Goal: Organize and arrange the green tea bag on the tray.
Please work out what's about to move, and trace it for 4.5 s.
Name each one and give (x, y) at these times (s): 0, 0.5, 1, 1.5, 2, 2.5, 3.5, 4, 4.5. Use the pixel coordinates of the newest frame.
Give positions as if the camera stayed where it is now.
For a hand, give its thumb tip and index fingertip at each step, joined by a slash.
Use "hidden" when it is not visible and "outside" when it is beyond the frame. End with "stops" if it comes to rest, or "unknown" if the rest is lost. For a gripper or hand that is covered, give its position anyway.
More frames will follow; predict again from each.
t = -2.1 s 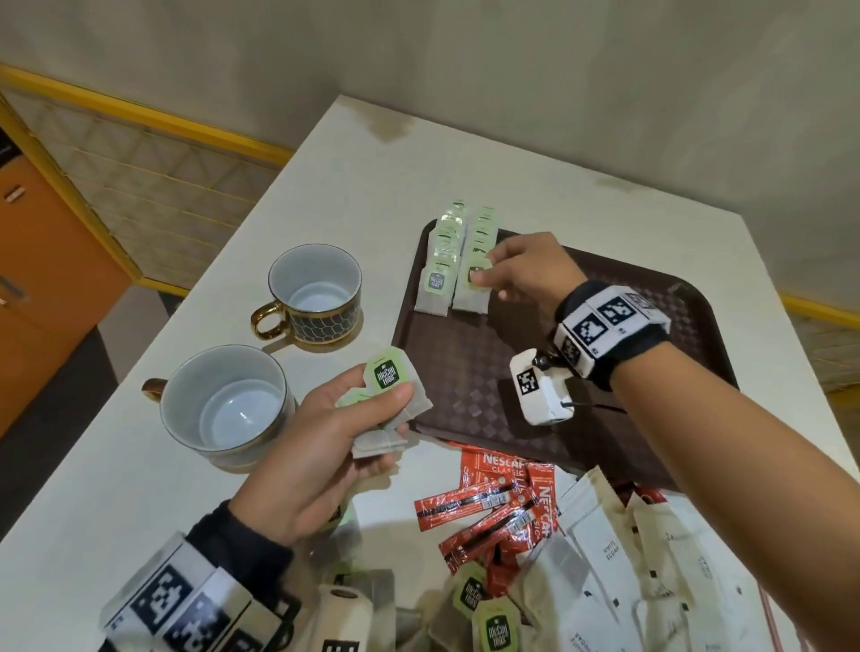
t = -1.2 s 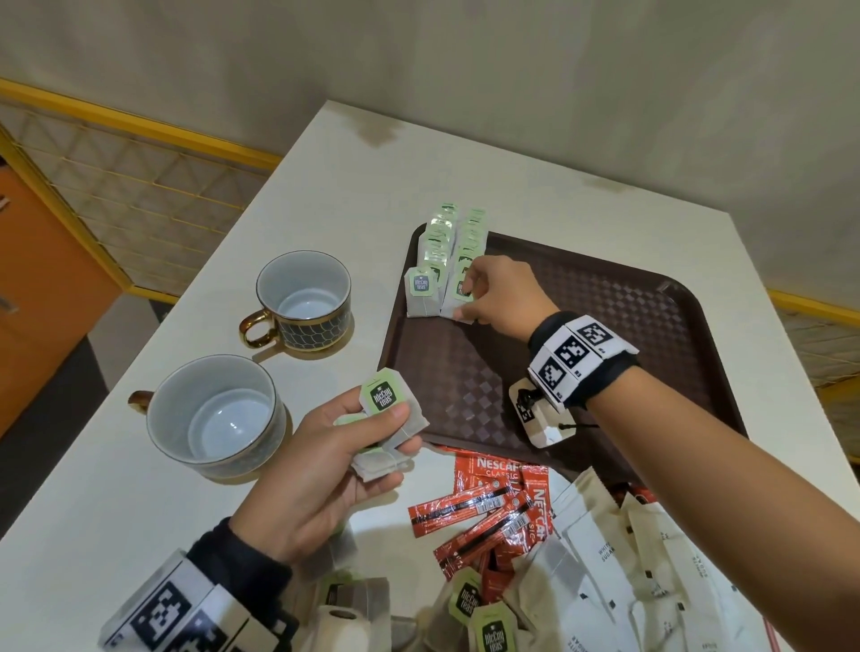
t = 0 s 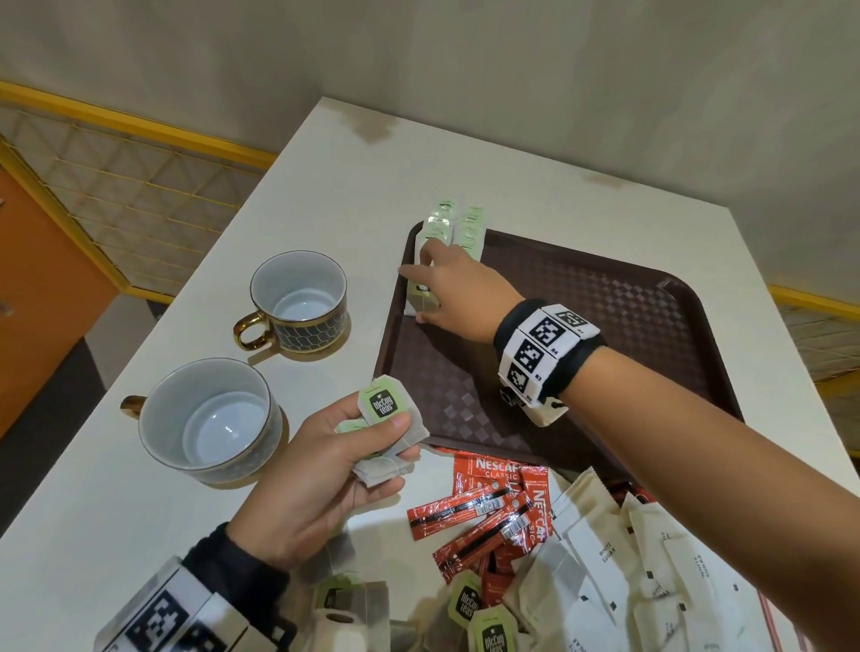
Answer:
green tea bag: (392, 413) (380, 411) (415, 376) (510, 388) (479, 400) (440, 300) (455, 310) hidden hidden
green tea bag: (380, 467) (369, 466) (394, 425) (440, 412) (443, 407) (417, 301) (418, 305) stops
green tea bag: (351, 428) (338, 427) (363, 391) (388, 399) (396, 403) (330, 427) (351, 436) (346, 436) (340, 439)
left hand: (407, 423)/(407, 402) (393, 418)/(398, 398) (413, 386)/(425, 360) (449, 419)/(466, 380) (456, 407)/(457, 377) (371, 415)/(371, 372) (395, 428)/(397, 390) (388, 428)/(390, 390) (382, 429)/(385, 391)
right hand: (418, 312)/(406, 270) (434, 243)/(414, 232) (400, 331)/(411, 340) (528, 387)/(522, 380) (473, 407)/(471, 396) (433, 305)/(452, 294) (453, 322)/(461, 293) (422, 312)/(419, 296) (412, 304)/(420, 289)

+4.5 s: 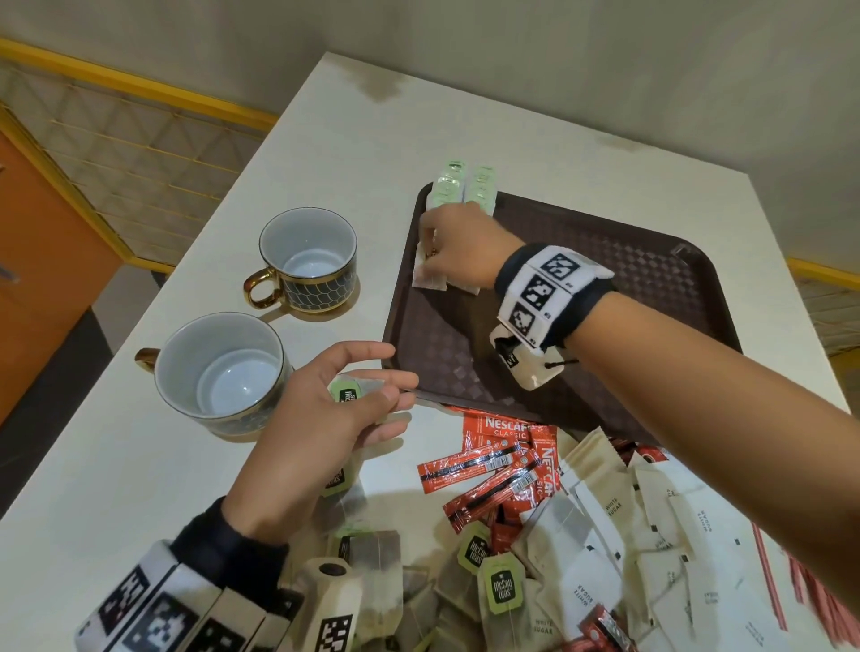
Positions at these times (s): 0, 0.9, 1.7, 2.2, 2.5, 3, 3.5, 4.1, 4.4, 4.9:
green tea bag: (353, 393) (394, 358) (473, 266) (440, 281) hidden hidden hidden (427, 276) stops
green tea bag: (504, 601) (504, 601) (504, 601) (504, 601) (504, 601) (504, 601) (504, 601) (504, 601) (490, 583) (522, 565)
green tea bag: (339, 489) (339, 489) (339, 489) (339, 489) (339, 489) (339, 489) (339, 489) (346, 500) (349, 506) (355, 515)
left hand: (395, 384)/(397, 346) (389, 324)/(410, 306) (475, 254)/(469, 249) (424, 245)/(423, 255) (425, 240)/(424, 248) (432, 276)/(422, 258) (490, 270)/(468, 254) (437, 525)/(425, 487) (368, 579)/(359, 480) (352, 511)/(347, 491)
right hand: (422, 265)/(429, 251) (495, 224)/(473, 232) (592, 387)/(588, 371) outside/(843, 488) (853, 543)/(829, 509) outside/(812, 512) outside/(806, 542) (552, 634)/(538, 542) (490, 588)/(451, 533) (496, 567)/(522, 560)

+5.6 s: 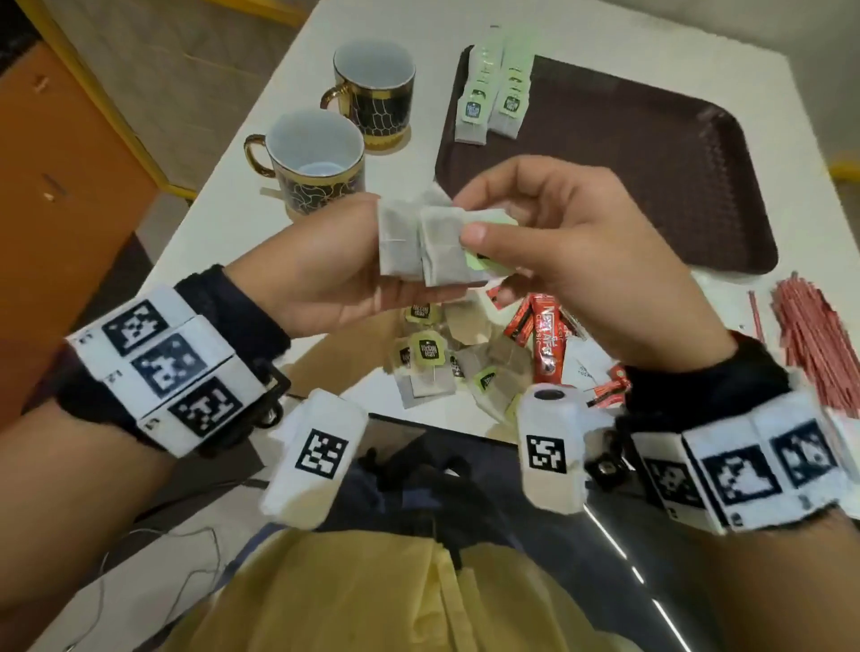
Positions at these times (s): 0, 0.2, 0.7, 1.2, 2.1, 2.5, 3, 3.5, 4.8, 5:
green tea bag: (466, 245) (438, 253) (301, 276) (301, 273) hidden hidden hidden hidden hidden hidden
green tea bag: (402, 239) (390, 258) hidden hidden hidden hidden hidden hidden hidden hidden
bunch of green tea bags: hidden hidden (292, 273) (298, 270) (402, 304) (376, 287) (355, 255) (387, 267) (382, 261) (393, 255)
green tea bag: (430, 362) (430, 362) (430, 361) (429, 361) (429, 281) (402, 279) (379, 245) hidden hidden hidden
green tea bag: hidden hidden hidden hidden hidden (465, 297) (481, 213) (406, 264) hidden hidden
green tea bag: hidden hidden hidden hidden (448, 344) (448, 344) (448, 344) (448, 344) (422, 275) (436, 262)
left hand: (446, 223)/(493, 217) (411, 156)/(473, 217) (315, 266)/(331, 258) (308, 256)/(327, 251) (433, 302)/(447, 274) (398, 277)/(414, 265) (379, 244)/(387, 234) (411, 228)/(433, 236) (406, 247)/(437, 224) (407, 216)/(451, 219)
right hand: (464, 230)/(462, 216) (431, 238)/(445, 227) (415, 376)/(405, 303) (406, 363)/(400, 298) (431, 297)/(456, 202) (455, 331)/(478, 292) (496, 213)/(488, 212) (460, 282)/(412, 256) (435, 253)/(427, 234) (436, 249)/(424, 211)

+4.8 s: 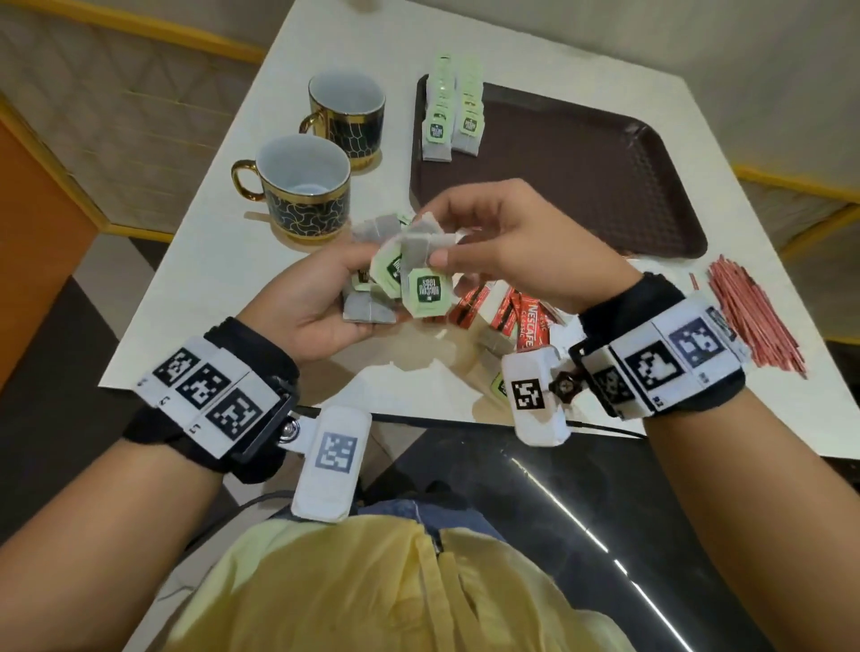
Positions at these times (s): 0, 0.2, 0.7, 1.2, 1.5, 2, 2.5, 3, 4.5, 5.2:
bunch of green tea bags: (383, 269) (393, 263) (470, 220) (526, 174) (522, 155) (477, 164) (460, 164) (403, 193) (391, 198) (393, 199)
green tea bag: (426, 276) (436, 263) (528, 207) (591, 160) (579, 146) (547, 124) (529, 125) (476, 123) stops
green tea bag: hidden hidden hidden hidden hidden (518, 163) (483, 151) (457, 143) (440, 139) (440, 139)
left hand: (408, 253)/(429, 231) (406, 224)/(442, 226) (496, 190)/(506, 185) (560, 165)/(548, 149) (562, 148)/(543, 120) (516, 137)/(512, 126) (496, 146)/(489, 137) (434, 175)/(426, 178) (427, 184)/(410, 189) (433, 187)/(419, 194)
right hand: (436, 255)/(424, 240) (434, 252)/(419, 219) (525, 225)/(528, 214) (584, 180)/(574, 188) (568, 170)/(563, 176) (542, 152)/(542, 146) (533, 146)/(534, 145) (484, 128)/(486, 121) (444, 101)/(444, 81) (444, 108)/(411, 111)

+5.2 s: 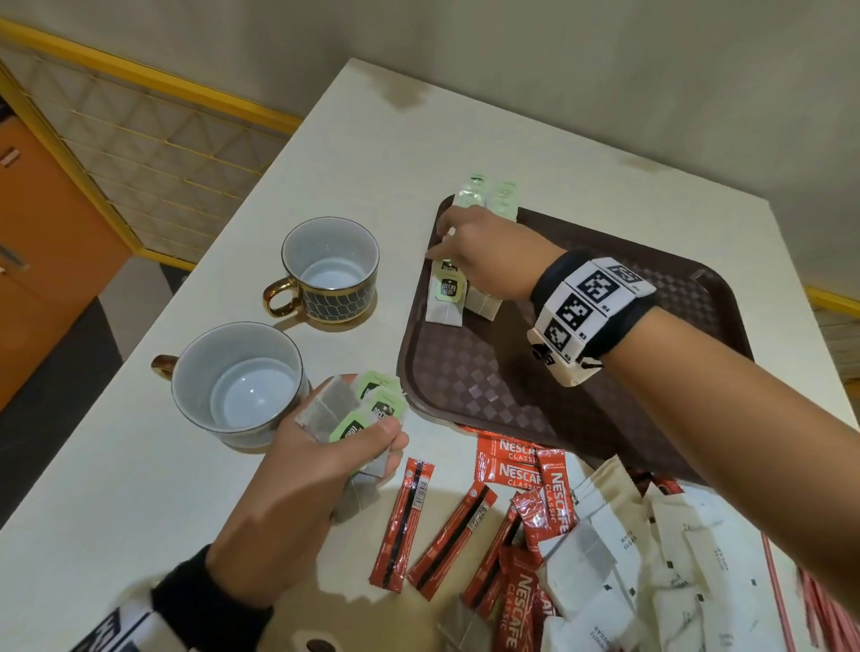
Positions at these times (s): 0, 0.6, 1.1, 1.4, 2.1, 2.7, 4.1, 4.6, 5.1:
bunch of green tea bags: (353, 419) (363, 429) (404, 395) (464, 417) (460, 439) (447, 432) (377, 431) (361, 443) (358, 445)
green tea bag: hidden hidden (429, 361) (501, 392) (613, 450) (518, 417) (488, 296) (486, 291) (489, 301)
green tea bag: hidden hidden hidden hidden (499, 403) (487, 386) hidden (440, 305) (446, 308)
green tea bag: hidden hidden hidden hidden hidden hidden (352, 401) (332, 415) (328, 414)
green tea bag: hidden hidden hidden hidden hidden hidden (419, 409) (404, 421) (400, 421)
left hand: (405, 420)/(395, 400) (407, 413)/(402, 388) (448, 385)/(449, 356) (522, 440)/(519, 369) (509, 425)/(511, 377) (508, 424)/(509, 377) (412, 409)/(422, 380) (394, 420)/(404, 391) (390, 422)/(401, 391)
right hand: (461, 250)/(422, 246) (505, 284)/(508, 274) (514, 251)/(505, 244) (510, 397)/(503, 368) (625, 435)/(615, 428) (529, 391)/(520, 383) (496, 288)/(502, 286) (488, 275)/(498, 272) (457, 296)/(463, 295)

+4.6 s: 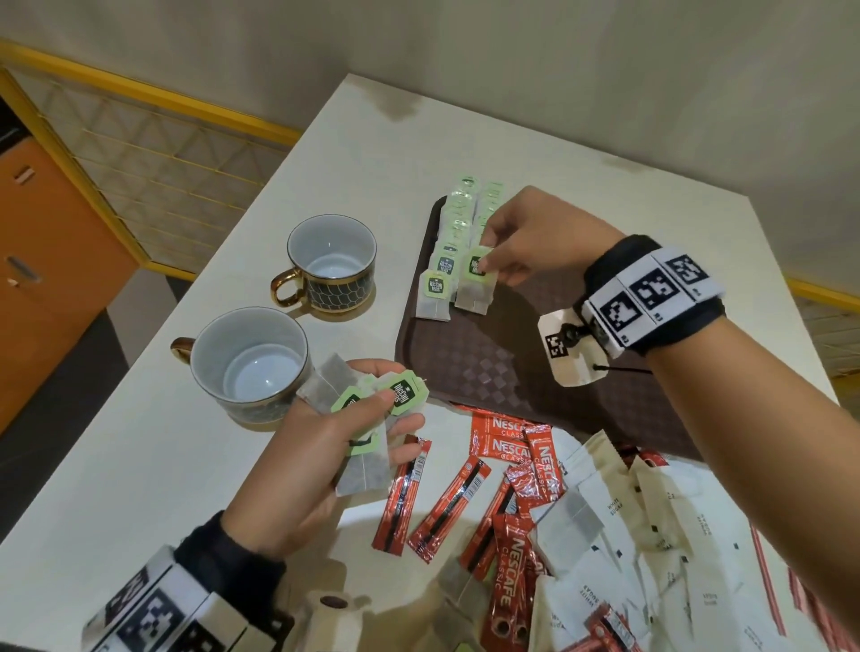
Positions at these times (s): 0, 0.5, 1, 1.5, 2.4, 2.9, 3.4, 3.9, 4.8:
bunch of green tea bags: (363, 414) (360, 416) (361, 414) (369, 401) (461, 412) (452, 399) (473, 381) (450, 359) (350, 354)
green tea bag: (476, 278) (479, 287) (483, 295) (483, 295) (483, 295) (483, 295) (483, 295) (483, 295) hidden
green tea bag: (336, 389) (333, 388) (336, 386) (340, 372) (506, 406) (538, 354) (550, 437) (534, 433) (482, 302)
green tea bag: (402, 394) (398, 394) (402, 392) (409, 375) hidden hidden (502, 404) (498, 411) hidden
left hand: (393, 393)/(402, 367) (389, 394)/(399, 367) (395, 392)/(403, 366) (404, 375)/(408, 343) (525, 438)/(542, 414) (505, 393)/(509, 361) (503, 411)/(503, 401) (502, 381)/(505, 377) (399, 356)/(405, 351)
right hand: (478, 265)/(487, 262) (451, 288)/(457, 286) (447, 276)/(454, 247) (453, 254)/(467, 261) (534, 411)/(535, 389) (549, 361)/(561, 354) (549, 427)/(543, 405) (533, 434)/(545, 410) (490, 296)/(495, 287)

